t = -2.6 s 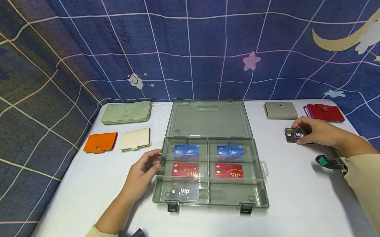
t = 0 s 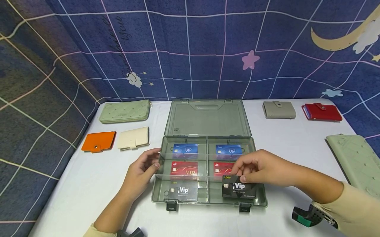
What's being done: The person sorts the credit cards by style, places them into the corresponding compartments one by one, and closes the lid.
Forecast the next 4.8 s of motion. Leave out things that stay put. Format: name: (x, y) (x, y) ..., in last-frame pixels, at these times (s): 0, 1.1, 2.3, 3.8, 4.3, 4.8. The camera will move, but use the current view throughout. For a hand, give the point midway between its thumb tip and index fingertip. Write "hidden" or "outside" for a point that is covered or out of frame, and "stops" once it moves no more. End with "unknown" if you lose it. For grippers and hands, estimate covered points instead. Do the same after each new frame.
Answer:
black VIP card: (239, 187) (239, 195) (238, 170) stops
translucent gray-green compartment box with hinged lid: (208, 157) (208, 157) (208, 157) (209, 146) (210, 137) (210, 146)
left hand: (157, 157) (157, 157) (159, 131) (162, 112) (160, 104) (152, 121)
right hand: (233, 177) (234, 191) (250, 128) (248, 110) (251, 101) (258, 118)

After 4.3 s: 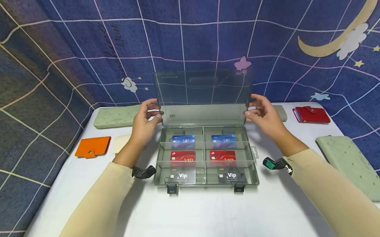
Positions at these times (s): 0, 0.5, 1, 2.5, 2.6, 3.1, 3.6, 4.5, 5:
translucent gray-green compartment box with hinged lid: (205, 140) (205, 149) (207, 153) (205, 148) stops
left hand: (155, 108) (147, 125) (151, 151) (172, 173) (172, 172) (170, 170) (171, 169) (221, 177) (227, 175)
right hand: (244, 104) (251, 121) (254, 144) (227, 167) (217, 168) (175, 170) (172, 164) (226, 176) (234, 172)

